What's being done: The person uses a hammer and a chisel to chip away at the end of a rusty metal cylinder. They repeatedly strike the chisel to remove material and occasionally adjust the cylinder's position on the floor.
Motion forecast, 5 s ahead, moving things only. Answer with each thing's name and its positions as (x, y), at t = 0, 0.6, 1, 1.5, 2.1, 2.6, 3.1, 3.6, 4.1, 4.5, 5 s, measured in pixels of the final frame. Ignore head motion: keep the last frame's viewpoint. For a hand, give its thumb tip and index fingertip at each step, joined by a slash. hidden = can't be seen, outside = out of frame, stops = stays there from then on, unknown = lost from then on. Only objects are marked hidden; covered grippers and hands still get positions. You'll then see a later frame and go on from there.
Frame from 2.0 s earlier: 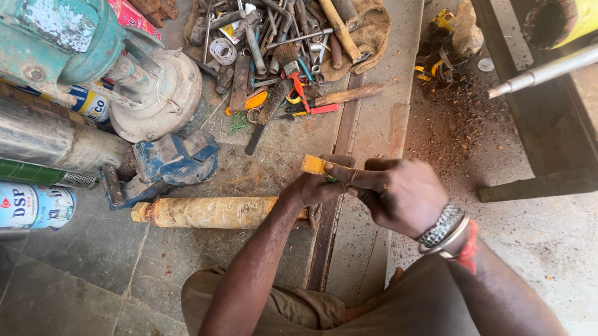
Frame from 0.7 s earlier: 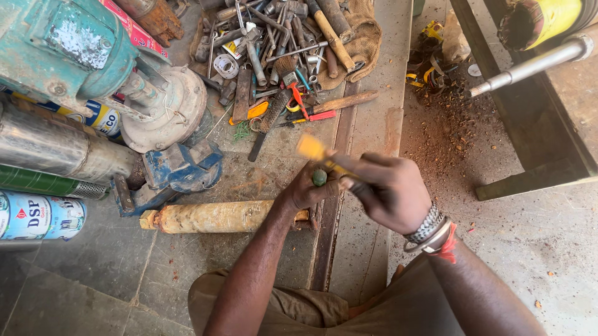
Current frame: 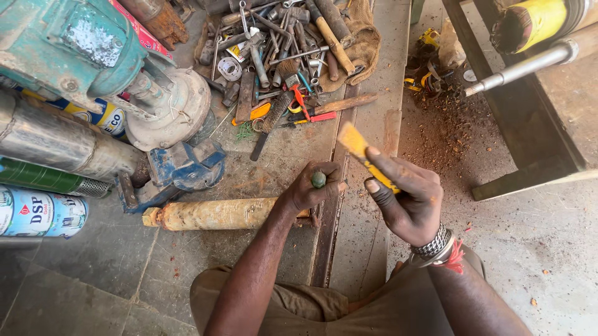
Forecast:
green-handled screwdriver used as a chisel: (318, 180) (330, 198) (332, 204) (339, 217) (365, 228) (382, 220) (384, 208) (382, 208) (381, 208) (374, 211) (387, 204)
flat yellow metal bar used as a hammer: (366, 157) (347, 186) (370, 188) (355, 215) (435, 233) (495, 255) (489, 253) (495, 246) (463, 228) (449, 218) (480, 232)
left hand: (343, 188)/(322, 186) (350, 203)/(339, 198) (352, 212)/(338, 211) (358, 218)/(352, 216) (386, 224)/(375, 227) (449, 228)/(431, 228) (449, 214)/(434, 207) (445, 211)/(432, 205) (444, 213)/(431, 205) (433, 209)/(423, 207) (454, 203)/(437, 205)
right hand: (368, 181)/(373, 148) (364, 211)/(352, 187) (369, 219)/(363, 196) (368, 239)/(358, 213) (427, 253)/(441, 224) (483, 271)/(501, 245) (479, 271)/(494, 244) (485, 262)/(501, 235) (463, 248)/(478, 218) (452, 239)/(458, 213) (471, 250)/(487, 222)

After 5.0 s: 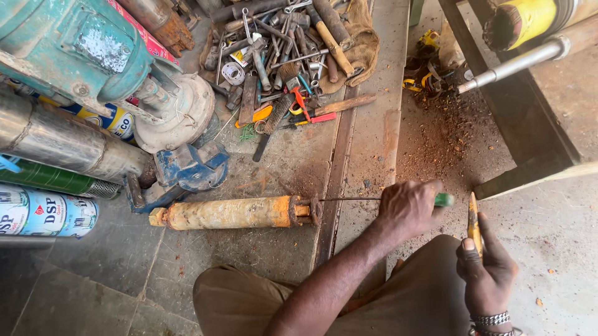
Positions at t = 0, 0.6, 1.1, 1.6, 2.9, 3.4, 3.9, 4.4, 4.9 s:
flat yellow metal bar used as a hammer: (475, 226) (473, 228) (480, 208) (445, 197) (486, 203) (470, 224) (478, 217) (473, 220) (449, 206)
left hand: (449, 197)/(433, 200) (446, 196)/(431, 196) (441, 202)/(431, 199) (431, 200)/(417, 202) (437, 199)/(422, 201) (442, 195)/(426, 196) (438, 199)/(425, 198) (439, 200)/(428, 195) (432, 200)/(416, 199)
right hand: (465, 242)/(481, 216) (465, 243)/(479, 219) (468, 227)/(485, 199) (463, 215)/(483, 186) (473, 219)/(488, 193) (461, 240)/(478, 212) (466, 234)/(482, 205) (463, 236)/(479, 208) (451, 226)/(464, 199)

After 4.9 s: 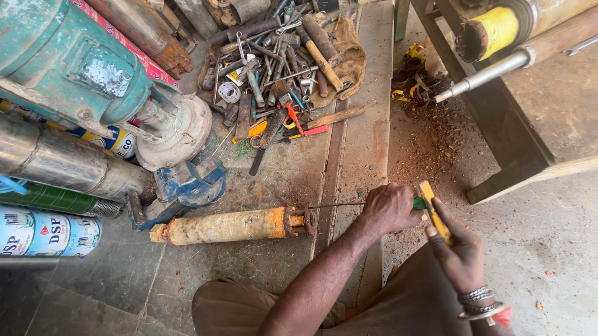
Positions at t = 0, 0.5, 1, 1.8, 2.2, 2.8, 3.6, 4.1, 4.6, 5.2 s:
green-handled screwdriver used as a chisel: (367, 203) (364, 209) (366, 207) (365, 208) (363, 208) (370, 215) (365, 210) (363, 219) (367, 214) (368, 213)
flat yellow metal bar used as a hammer: (435, 212) (462, 197) (446, 228) (439, 221) (435, 223) (454, 229) (445, 216) (467, 219) (455, 234) (480, 240)
left hand: (420, 206)/(405, 206) (421, 206)/(406, 206) (426, 207)/(411, 203) (420, 209)/(409, 206) (421, 207)/(403, 213) (429, 216)/(415, 217) (422, 209)/(410, 212) (419, 218)/(407, 221) (424, 211)/(411, 216) (419, 216)/(407, 217)
right hand: (437, 232)/(448, 205) (449, 217)/(460, 185) (437, 245)/(449, 217) (431, 239)/(443, 209) (429, 241)/(441, 212) (444, 247)/(457, 218) (445, 240)/(452, 214) (454, 237)/(473, 207) (444, 251)/(459, 223) (467, 236)/(500, 215)

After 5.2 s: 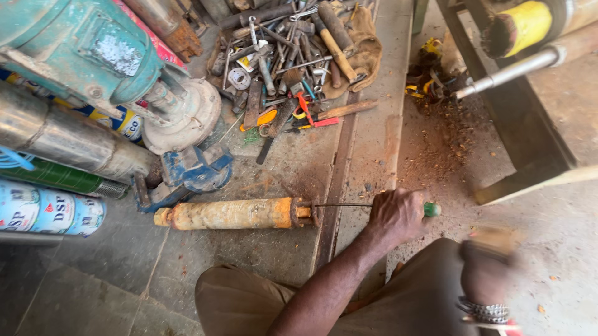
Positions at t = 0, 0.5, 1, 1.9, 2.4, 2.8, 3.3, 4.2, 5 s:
flat yellow metal bar used as a hammer: (492, 239) (477, 235) (470, 235) (456, 222) (453, 205) (466, 232) (456, 239) (456, 225) (444, 242)
left hand: (428, 212)/(416, 213) (437, 206)/(422, 214) (431, 207)/(418, 210) (427, 207)/(414, 207) (416, 204)/(407, 204) (425, 204)/(412, 211) (422, 200)/(409, 206) (418, 203)/(408, 212) (422, 208)/(409, 214)
right hand: (479, 234)/(515, 215) (463, 250)/(482, 221) (458, 251)/(475, 224) (448, 242)/(461, 210) (452, 222)/(469, 201) (455, 249)/(469, 222) (445, 257)/(458, 228) (445, 245)/(462, 215) (434, 260)/(448, 232)

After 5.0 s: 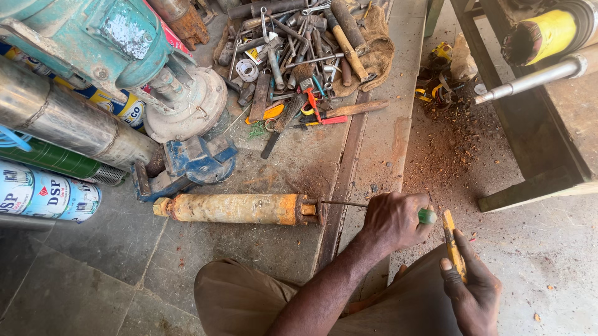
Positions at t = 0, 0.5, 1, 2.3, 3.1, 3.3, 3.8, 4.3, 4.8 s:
green-handled screwdriver used as a chisel: (375, 207) (375, 209) (376, 213) (373, 216) (370, 211) (369, 213) (357, 207) (368, 217) (372, 225)
flat yellow metal bar used as a hammer: (454, 245) (464, 243) (567, 295) (570, 298) (467, 253) (468, 254) (443, 240) (466, 259) (468, 259)
left hand: (433, 211)/(419, 216) (432, 214)/(421, 217) (430, 219)/(420, 223) (430, 221)/(415, 229) (426, 216)/(412, 224) (421, 221)/(406, 226) (413, 221)/(404, 226) (417, 223)/(406, 230) (428, 232)/(412, 240)
right hand: (443, 263)/(457, 235) (450, 260)/(470, 233) (479, 262)/(494, 240) (523, 281)/(523, 275) (452, 271)/(474, 245) (454, 269)/(475, 243) (438, 265)/(452, 239) (451, 274)/(475, 249) (452, 275)/(474, 250)

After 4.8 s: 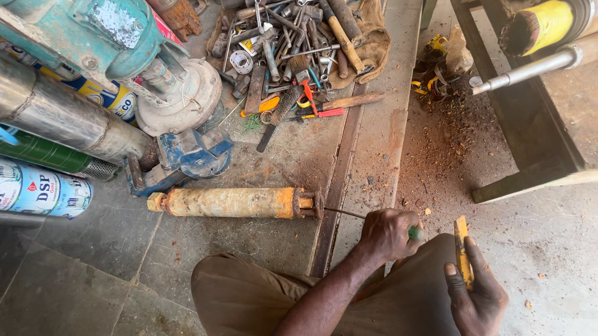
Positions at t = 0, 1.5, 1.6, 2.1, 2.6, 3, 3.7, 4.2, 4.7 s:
flat yellow metal bar used as a hammer: (464, 252) (420, 236) (443, 238) (448, 230) (492, 256) (450, 242) (469, 255) (441, 240) (445, 241)
left hand: (425, 226)/(409, 233) (412, 220)/(406, 222) (413, 219)/(402, 226) (415, 223)/(403, 227) (411, 222)/(399, 228) (406, 224)/(395, 231) (405, 227)/(393, 234) (404, 229)/(391, 237) (413, 229)/(400, 238)
right hand: (449, 268)/(470, 243) (419, 262)/(422, 232) (435, 252)/(449, 224) (444, 261)/(456, 245) (472, 264)/(482, 242) (442, 262)/(458, 233) (455, 273)/(472, 248) (435, 262)/(446, 232) (435, 258)/(451, 230)

